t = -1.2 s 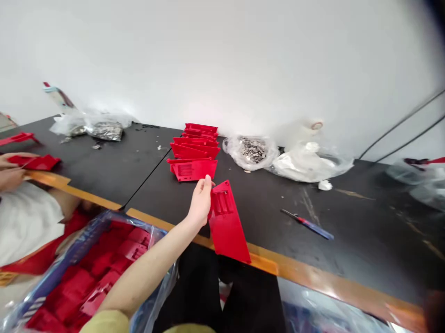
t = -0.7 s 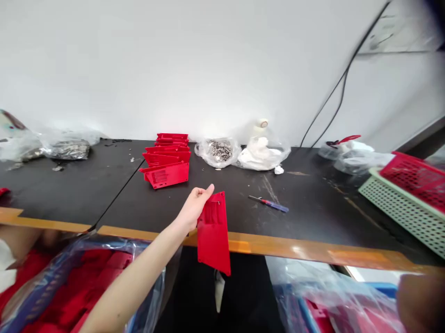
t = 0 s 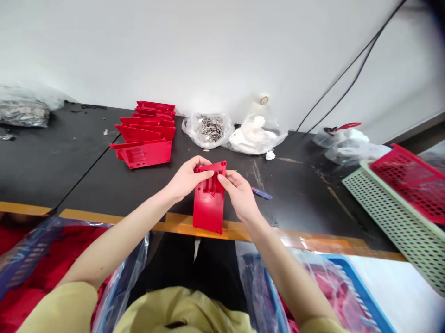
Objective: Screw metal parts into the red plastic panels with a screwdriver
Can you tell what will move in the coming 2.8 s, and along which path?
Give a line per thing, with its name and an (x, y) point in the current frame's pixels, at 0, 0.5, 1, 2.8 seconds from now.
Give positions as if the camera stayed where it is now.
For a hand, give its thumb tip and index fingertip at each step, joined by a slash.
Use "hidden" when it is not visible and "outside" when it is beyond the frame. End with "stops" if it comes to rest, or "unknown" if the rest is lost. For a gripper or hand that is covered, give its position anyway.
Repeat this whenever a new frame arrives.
red plastic panel: (209, 197) (206, 182) (188, 193) (190, 194)
blue and red handled screwdriver: (256, 191) (256, 191) (256, 191) (236, 181)
left hand: (215, 173)/(209, 168) (193, 206)/(200, 194) (190, 215)/(193, 214) (193, 218)/(193, 215)
right hand: (220, 175)/(217, 177) (207, 200)/(201, 204) (250, 194)/(254, 184) (230, 169)/(234, 184)

